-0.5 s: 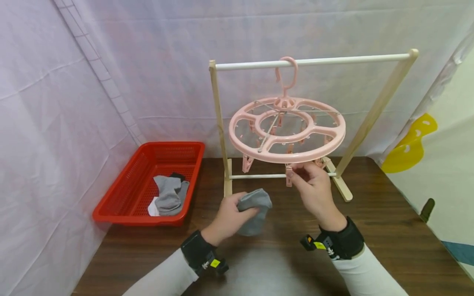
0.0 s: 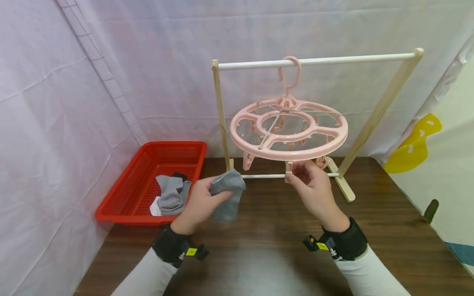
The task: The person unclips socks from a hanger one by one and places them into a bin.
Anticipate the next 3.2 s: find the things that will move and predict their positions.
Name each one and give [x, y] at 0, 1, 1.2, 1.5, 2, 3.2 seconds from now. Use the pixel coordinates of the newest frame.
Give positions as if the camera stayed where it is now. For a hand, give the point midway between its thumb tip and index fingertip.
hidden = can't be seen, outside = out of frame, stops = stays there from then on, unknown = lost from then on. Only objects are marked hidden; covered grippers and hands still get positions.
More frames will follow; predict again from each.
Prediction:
gray sock: [228, 195] [169, 179] [170, 181] [170, 184] [173, 191] [173, 195]
left hand: [231, 187] [171, 169] [171, 172] [172, 174] [166, 171] [229, 198]
right hand: [286, 171] [285, 170] [284, 171] [284, 170] [284, 170] [277, 181]

